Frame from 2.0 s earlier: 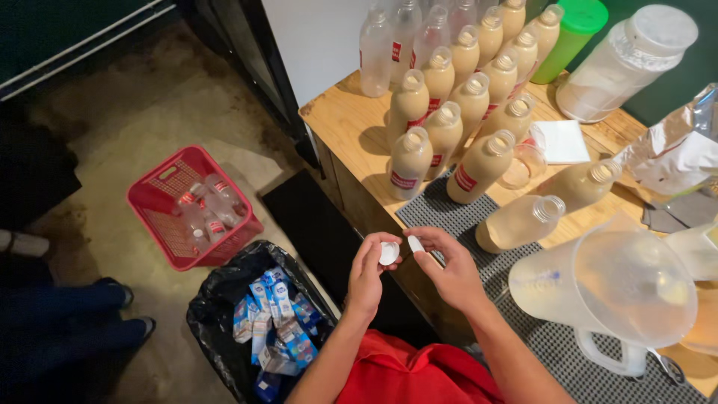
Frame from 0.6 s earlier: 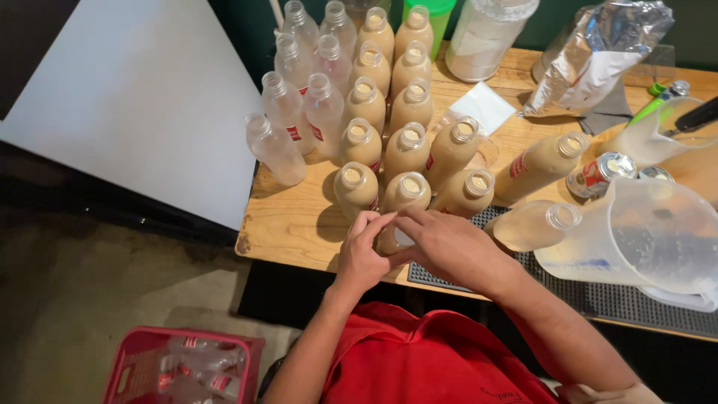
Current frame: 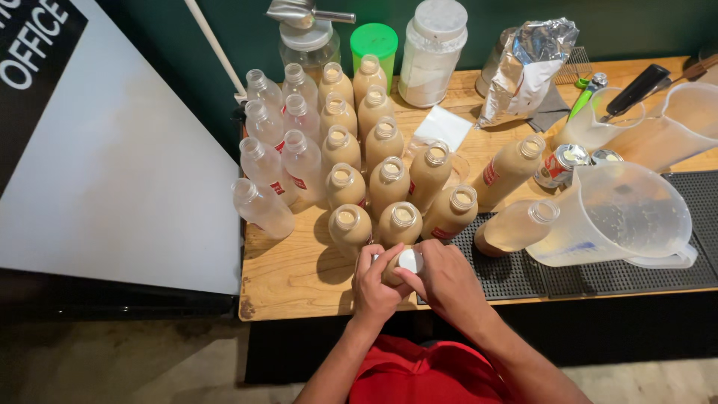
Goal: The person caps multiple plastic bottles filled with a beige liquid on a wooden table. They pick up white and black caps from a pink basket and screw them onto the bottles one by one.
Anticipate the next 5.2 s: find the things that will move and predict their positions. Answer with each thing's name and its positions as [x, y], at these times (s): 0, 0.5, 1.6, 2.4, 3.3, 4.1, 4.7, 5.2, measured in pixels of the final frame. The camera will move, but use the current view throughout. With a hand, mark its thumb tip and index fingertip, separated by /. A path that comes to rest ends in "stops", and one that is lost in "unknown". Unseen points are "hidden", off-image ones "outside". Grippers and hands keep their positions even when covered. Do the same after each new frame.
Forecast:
white bottle cap: [375, 258] [373, 267] [485, 190] [459, 193] hidden hidden hidden [461, 194]
left hand: [418, 275]/[400, 246] [379, 274]/[380, 249] [482, 221]/[446, 190] [471, 211]/[448, 183] [465, 216]/[440, 187] [459, 213]/[439, 186] [472, 212]/[443, 189] [465, 206]/[447, 188]
right hand: [397, 274]/[415, 251] [406, 271]/[421, 240] [487, 201]/[466, 178] [473, 204]/[459, 189] [452, 207]/[446, 188] [445, 202]/[447, 189] [446, 206]/[446, 190] [451, 209]/[461, 182]

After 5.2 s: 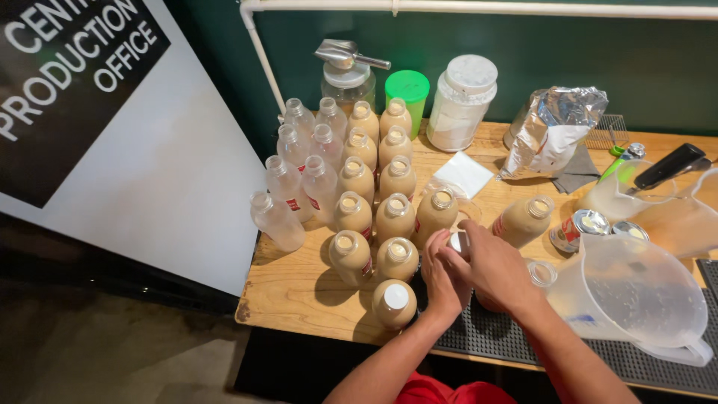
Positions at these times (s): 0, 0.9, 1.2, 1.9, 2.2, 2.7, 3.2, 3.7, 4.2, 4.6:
left hand: [460, 253]/[446, 233] [417, 285]/[420, 273] [428, 289]/[430, 274] [412, 303]/[411, 282] [425, 336]/[424, 318] [449, 358]/[440, 307] [446, 340]/[444, 311] [499, 324]/[471, 289] [531, 350]/[508, 318] [550, 337]/[519, 298]
right hand: [446, 253]/[462, 230] [445, 253]/[462, 240] [477, 268]/[515, 241] [442, 300]/[457, 276] [430, 309]/[438, 289] [456, 323]/[461, 305] [497, 333]/[497, 324] [569, 348]/[563, 354] [609, 349]/[621, 345] [616, 347]/[622, 340]

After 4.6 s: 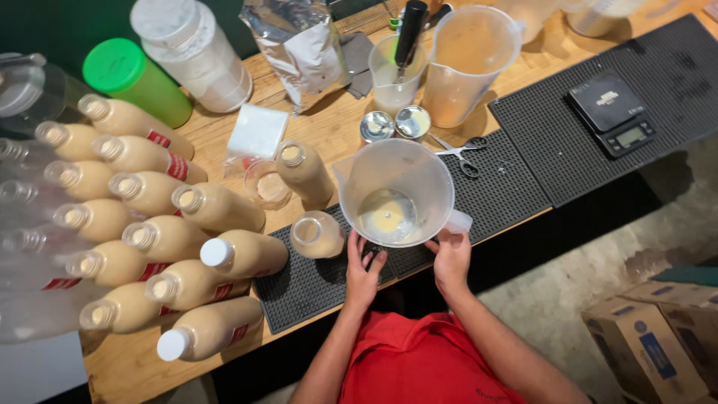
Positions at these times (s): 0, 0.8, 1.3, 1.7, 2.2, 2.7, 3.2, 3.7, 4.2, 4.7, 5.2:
large clear measuring pitcher: [395, 195] [573, 151] [561, 154] stops
left hand: [385, 253]/[354, 228] [519, 198]/[495, 165] [459, 209]/[455, 194] [368, 251]/[363, 235] [317, 305]/[310, 293] [321, 311]/[318, 297] [321, 315]/[321, 300] [322, 312]/[321, 298] [325, 311]/[322, 298] [343, 312]/[334, 295] [341, 312]/[332, 294]
right hand: [440, 227]/[445, 217] [576, 212]/[578, 209] [507, 230]/[499, 228] [421, 218]/[414, 220] [356, 278]/[354, 276] [357, 300]/[354, 294] [354, 306]/[354, 300] [362, 301]/[358, 296] [365, 291]/[359, 282] stops

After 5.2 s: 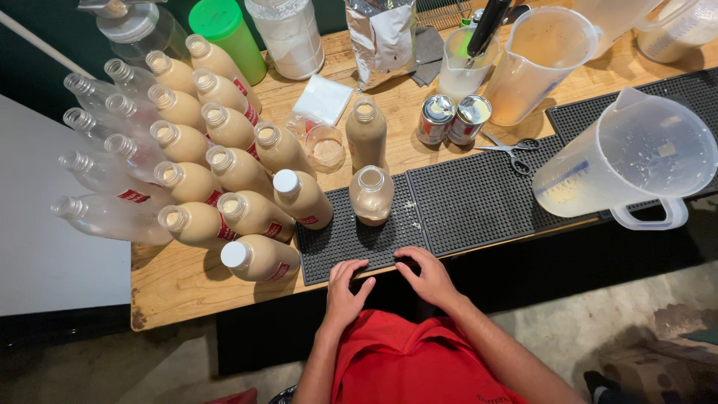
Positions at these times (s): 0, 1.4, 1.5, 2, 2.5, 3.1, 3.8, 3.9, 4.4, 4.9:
left hand: [374, 280]/[368, 262] [370, 278]/[367, 263] [368, 277]/[367, 263] [385, 274]/[388, 261] [533, 276]/[539, 265] outside outside outside outside outside
right hand: [398, 264]/[395, 257] [398, 263]/[395, 257] [399, 262]/[396, 256] [424, 261]/[422, 252] [568, 284]/[567, 271] outside outside outside outside outside

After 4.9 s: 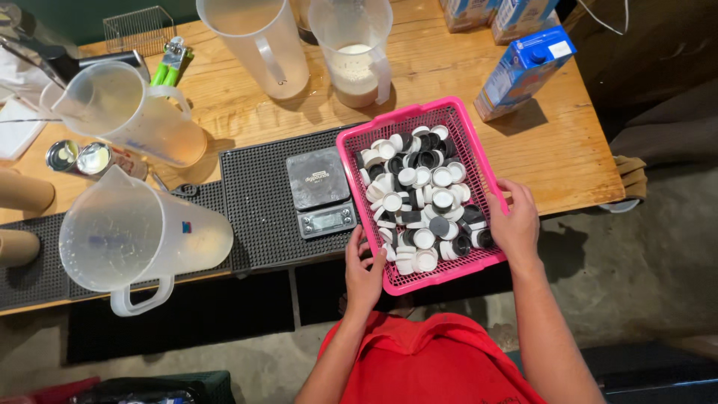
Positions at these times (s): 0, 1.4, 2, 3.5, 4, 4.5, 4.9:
pink basket of bottle caps: [424, 194] [164, 276] outside [22, 350] [102, 277] [91, 257] [109, 255]
left hand: [383, 252]/[359, 229] outside/[45, 381] outside outside [51, 319]/[47, 314] [64, 292]/[57, 279] [59, 291]/[55, 273]
right hand: [488, 197]/[497, 181] [310, 258]/[306, 209] [73, 381]/[59, 350] [126, 339]/[137, 322] [139, 295]/[164, 268] [102, 287]/[111, 252] [129, 251]/[134, 240]

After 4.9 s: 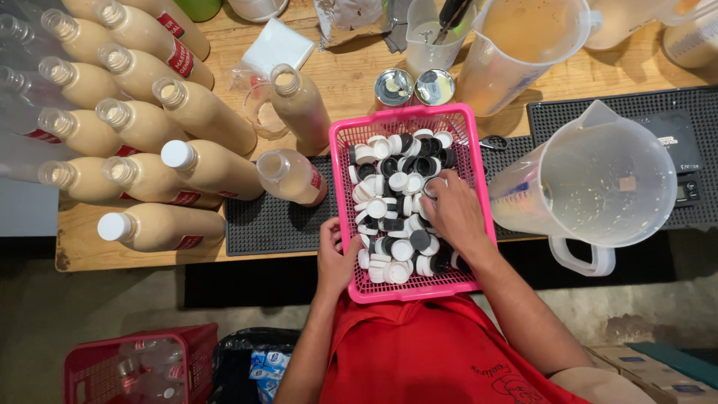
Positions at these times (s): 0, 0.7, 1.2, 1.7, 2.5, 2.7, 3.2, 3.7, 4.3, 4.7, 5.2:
white bottle cap: hidden [437, 185] [437, 185] [409, 159] [275, 72] [273, 77] hidden hidden hidden [278, 75] [278, 75]
left hand: [357, 236]/[339, 217] [357, 260]/[363, 229] [356, 245]/[345, 239] [275, 223]/[264, 215] [293, 105]/[286, 61] [286, 111]/[291, 67] [294, 104]/[294, 75] [295, 113]/[294, 94] [283, 112]/[286, 81] [279, 110]/[253, 57] [401, 201]/[405, 179]
right hand: [423, 201]/[429, 191] [364, 247]/[381, 214] [365, 234]/[372, 209] [412, 176]/[413, 153] [288, 84]/[271, 71] [293, 87]/[278, 75] [276, 93]/[280, 71] [270, 88]/[281, 74] [267, 68]/[293, 66] [395, 163]/[402, 151] [413, 204]/[417, 194]

